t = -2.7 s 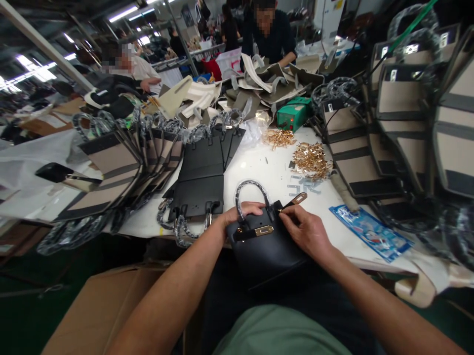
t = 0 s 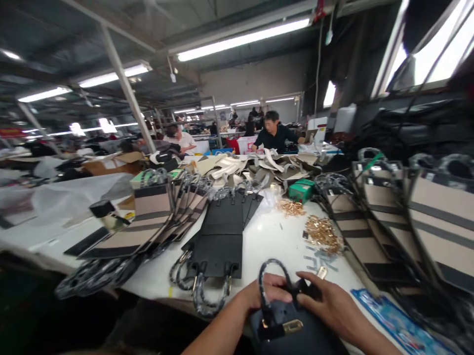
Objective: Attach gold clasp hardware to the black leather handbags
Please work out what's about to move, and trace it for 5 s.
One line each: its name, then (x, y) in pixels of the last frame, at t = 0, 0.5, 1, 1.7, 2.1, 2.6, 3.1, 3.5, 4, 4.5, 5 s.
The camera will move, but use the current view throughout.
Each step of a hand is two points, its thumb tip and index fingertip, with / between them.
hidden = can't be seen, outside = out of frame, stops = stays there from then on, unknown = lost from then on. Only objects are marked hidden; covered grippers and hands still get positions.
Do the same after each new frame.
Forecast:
black leather handbag panel with handles: (289, 330) (288, 316) (293, 314) (297, 321) (294, 313) (283, 327) (286, 325) (284, 320) (283, 320) (284, 313) (284, 301)
gold clasp: hidden hidden hidden hidden (308, 235) (270, 268) (268, 274) (270, 269) (268, 266) (268, 264) (272, 264)
left hand: (289, 301)/(295, 295) (287, 291)/(291, 291) (259, 259)/(259, 254) (262, 271)/(266, 267) (263, 275)/(266, 271) (270, 275)/(269, 264) (271, 278)/(274, 268) (270, 275)/(273, 265) (267, 270)/(269, 264) (269, 266)/(264, 265) (272, 267)/(267, 268)
right hand: (302, 295)/(297, 275) (299, 291)/(292, 276) (304, 269)/(301, 258) (317, 239)/(316, 238) (309, 239)/(309, 237) (274, 277)/(272, 274) (274, 273)/(273, 270) (275, 275)/(271, 261) (277, 272)/(274, 272) (274, 271)/(272, 271) (275, 270)/(272, 268)

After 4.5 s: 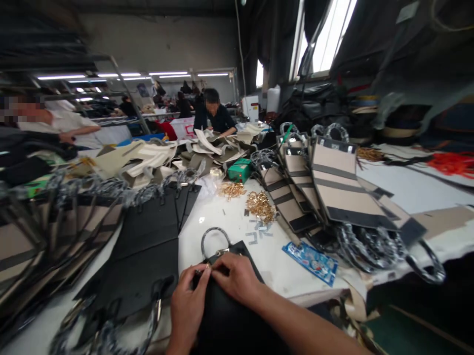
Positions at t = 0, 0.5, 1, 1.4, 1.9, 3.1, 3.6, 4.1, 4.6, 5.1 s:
black leather handbag panel with handles: (230, 311) (229, 297) (230, 300) (229, 322) (233, 323) (231, 319) (230, 323) (237, 314) (249, 310) (245, 307)
gold clasp: (210, 266) (214, 264) (213, 265) (212, 272) (215, 273) (214, 276) (212, 275) (206, 274) (214, 277) (213, 270)
left hand: (210, 269)/(207, 267) (213, 268)/(210, 269) (211, 272)/(212, 267) (210, 275)/(214, 273) (213, 278)/(216, 277) (215, 276)/(217, 279) (212, 277)/(213, 277) (195, 272)/(197, 259) (219, 264)/(218, 267) (207, 262)/(222, 261)
right hand: (216, 271)/(214, 272) (217, 270)/(214, 268) (216, 269)/(214, 270) (217, 273)/(218, 275) (218, 277)/(219, 277) (218, 270)/(218, 280) (215, 279)/(211, 272) (236, 250)/(235, 247) (237, 255)/(236, 252) (242, 258)/(236, 257)

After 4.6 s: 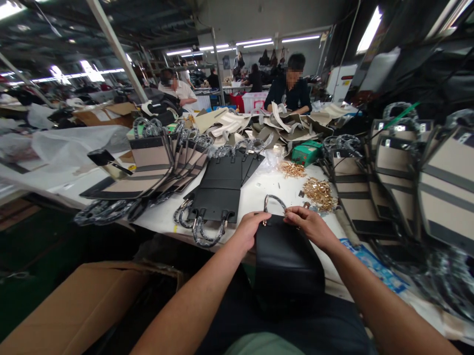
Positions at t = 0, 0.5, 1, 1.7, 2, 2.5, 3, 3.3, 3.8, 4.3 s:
black leather handbag panel with handles: (287, 256) (281, 251) (275, 248) stops
left hand: (271, 215)/(269, 217) (261, 210)/(271, 216) stops
right hand: (289, 215)/(285, 214) (291, 220)/(284, 218) (287, 220)/(281, 219) (288, 225)/(280, 222) (287, 225)/(282, 224) (286, 226)/(283, 227) (282, 226)/(281, 223) (282, 225)/(282, 223) (280, 225)/(281, 222) (282, 225)/(279, 226)

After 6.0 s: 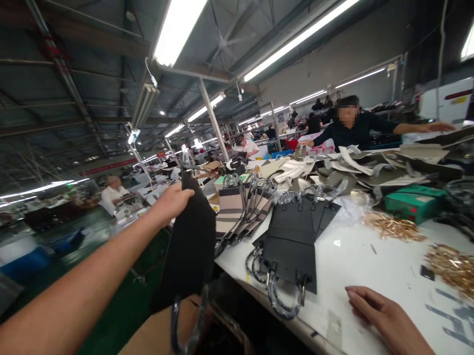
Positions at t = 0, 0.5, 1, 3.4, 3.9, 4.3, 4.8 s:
black leather handbag panel with handles: (190, 251) (220, 214) stops
black leather handbag panel with handles: (290, 242) (290, 242) (292, 241) outside outside outside (386, 344)
left hand: (196, 192)/(198, 191) (251, 216)/(244, 211) (281, 233)/(270, 231) (359, 326)/(359, 310) (338, 335)/(332, 326) unknown

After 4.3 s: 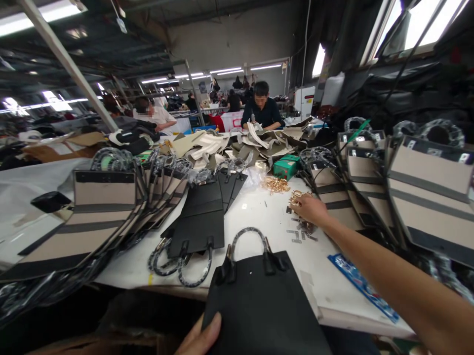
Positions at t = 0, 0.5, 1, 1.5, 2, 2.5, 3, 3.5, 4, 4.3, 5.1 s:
black leather handbag panel with handles: (265, 296) (265, 280) (272, 277) (269, 278) (265, 272) (264, 275) (270, 271) (272, 278) (272, 281) stops
gold clasp: (293, 202) (291, 198) (257, 235) (254, 235) (254, 237) (252, 238) (260, 229) (261, 232) (256, 236) stops
right hand: (293, 206)/(295, 206) (290, 198)/(290, 202) (259, 232)/(260, 230) (258, 234)/(259, 236) (254, 237)/(252, 234) (253, 238)/(254, 240) (264, 229)/(263, 227) (265, 231)/(262, 229) (259, 236)/(257, 233) (258, 236)/(256, 236) (256, 240)/(252, 237)

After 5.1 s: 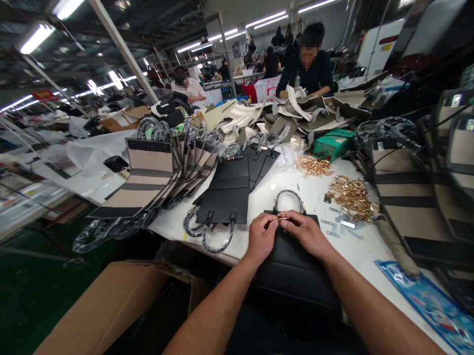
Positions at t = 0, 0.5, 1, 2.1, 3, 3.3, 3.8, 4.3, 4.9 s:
gold clasp: (280, 218) (290, 208) (295, 209) (290, 220) (287, 220) (288, 219) (287, 221) (284, 220) (282, 220)
left hand: (277, 220)/(281, 223) (276, 223)/(266, 209) (280, 217)/(280, 214) (273, 224)/(279, 223) (273, 222)/(278, 222) stops
right hand: (283, 223)/(278, 219) (292, 214)/(287, 209) (297, 217)/(293, 210) (295, 224)/(291, 221) (292, 226)/(286, 223) (292, 225)/(288, 224) (290, 226)/(286, 227) (287, 226)/(283, 224) (286, 227)/(284, 225)

